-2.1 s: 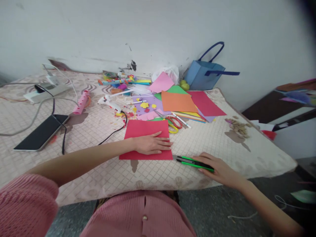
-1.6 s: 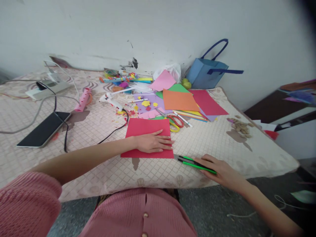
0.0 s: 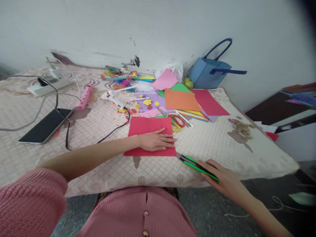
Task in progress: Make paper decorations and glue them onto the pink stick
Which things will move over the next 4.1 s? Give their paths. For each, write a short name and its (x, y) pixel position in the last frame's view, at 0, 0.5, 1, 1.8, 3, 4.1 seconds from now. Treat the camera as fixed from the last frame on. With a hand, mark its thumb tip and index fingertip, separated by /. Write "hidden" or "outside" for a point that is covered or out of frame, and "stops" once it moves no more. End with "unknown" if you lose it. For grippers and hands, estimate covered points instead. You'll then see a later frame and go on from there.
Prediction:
green and black utility knife: (198, 167) (197, 166) (197, 166) (196, 167) (192, 168) (188, 169)
right hand: (204, 174)/(196, 162) (203, 172)/(195, 160) (203, 171)/(195, 160) (201, 173)/(194, 161) (198, 175)/(192, 162) (193, 176)/(186, 162)

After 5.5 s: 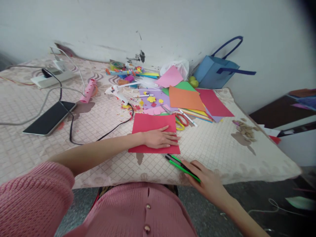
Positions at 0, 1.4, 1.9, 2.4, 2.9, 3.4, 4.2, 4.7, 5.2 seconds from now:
green and black utility knife: (182, 167) (186, 165) (199, 164) (190, 146) (171, 126) (177, 171) (175, 187) (175, 188) (176, 190)
red paper sheet: (155, 133) (155, 134) (153, 137) (149, 143) (138, 143) (136, 138) stops
left hand: (170, 147)/(180, 147) (157, 152)/(170, 148) (157, 153)/(167, 146) (156, 168)/(169, 157) (159, 164)/(163, 147) (150, 149)/(159, 142) (147, 147)/(158, 139) stops
right hand: (188, 174)/(181, 162) (191, 172)/(184, 159) (204, 171)/(198, 162) (190, 148)/(184, 144) (171, 131)/(171, 127) (185, 178)/(176, 164) (186, 196)/(174, 179) (185, 199)/(175, 180) (186, 200)/(176, 180)

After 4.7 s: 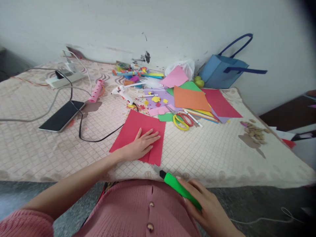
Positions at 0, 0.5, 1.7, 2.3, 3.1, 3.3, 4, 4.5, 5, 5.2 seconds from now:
green and black utility knife: (179, 188) (180, 189) (176, 193) (175, 194) (178, 192) (179, 190) (179, 188) (180, 186) (180, 182) (179, 180)
left hand: (151, 146)/(162, 138) (152, 147)/(162, 138) (157, 159)/(164, 150) stops
right hand: (189, 199)/(178, 180) (189, 199)/(179, 179) (185, 207)/(176, 183) (182, 209)/(174, 185) (188, 207)/(176, 183) (190, 205)/(177, 182) (189, 201)/(177, 180) (190, 198)/(178, 179) (189, 193)/(178, 175) (188, 191)/(178, 174)

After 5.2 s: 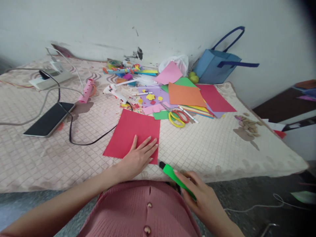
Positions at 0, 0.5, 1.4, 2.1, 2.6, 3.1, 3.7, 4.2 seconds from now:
green and black utility knife: (176, 178) (175, 179) (174, 173) (173, 173) (173, 171) (173, 168) (173, 165) (172, 160)
right hand: (186, 189)/(175, 172) (183, 190)/(173, 173) (181, 184)/(174, 167) (181, 183)/(172, 166) (180, 182)/(173, 166) (179, 178)/(172, 162) (178, 174)/(172, 159) (177, 169)/(172, 154)

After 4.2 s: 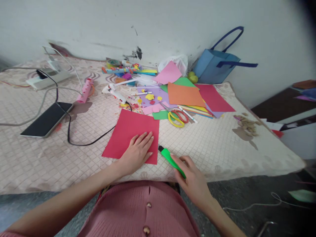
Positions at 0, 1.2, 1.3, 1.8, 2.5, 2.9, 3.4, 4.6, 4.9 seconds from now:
green and black utility knife: (171, 161) (170, 155) (170, 154) (169, 152) (174, 142) (178, 141) (146, 111) (192, 82) (208, 80)
red paper sheet: (133, 136) (133, 136) (133, 135) (133, 135) (133, 136) (133, 136) (128, 136) (172, 95) (186, 96)
red paper strip: hidden hidden hidden hidden hidden (152, 149) (149, 148) (150, 131) (150, 128)
left hand: (151, 152)/(154, 139) (152, 152)/(155, 139) (152, 152)/(155, 139) (151, 152)/(154, 139) (151, 152)/(154, 138) (144, 152)/(153, 144) (145, 149)/(149, 143) (149, 132)/(151, 132) (148, 130)/(150, 130)
right hand: (177, 169)/(171, 154) (176, 163)/(171, 150) (176, 163)/(170, 149) (175, 160)/(170, 147) (179, 150)/(176, 139) (183, 150)/(181, 138) (149, 121)/(150, 116) (189, 91)/(191, 88) (202, 85)/(203, 87)

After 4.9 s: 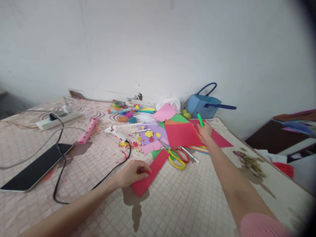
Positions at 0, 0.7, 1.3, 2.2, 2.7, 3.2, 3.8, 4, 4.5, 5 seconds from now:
green and black utility knife: (200, 120) (193, 135) (189, 135) stops
red paper strip: (151, 172) (149, 177) (148, 177) (147, 178) (144, 182) (159, 153) (154, 161) (153, 158) (152, 155) (148, 157)
left hand: (148, 176)/(150, 175) (147, 180)/(149, 178) (146, 179)/(148, 177) (144, 178)/(147, 175) (144, 179)/(147, 177) (143, 162)/(138, 147) (141, 175)/(151, 166) (145, 170)/(147, 164) (144, 160)/(141, 160) (142, 159)/(139, 155)
right hand: (196, 124)/(198, 125) (192, 138)/(192, 136) (193, 135)/(193, 136) (184, 144)/(185, 147) (159, 176)/(153, 162) (167, 155)/(163, 151) (161, 157)/(155, 153) (161, 158)/(156, 150) (155, 166)/(151, 153) (155, 185)/(149, 191)

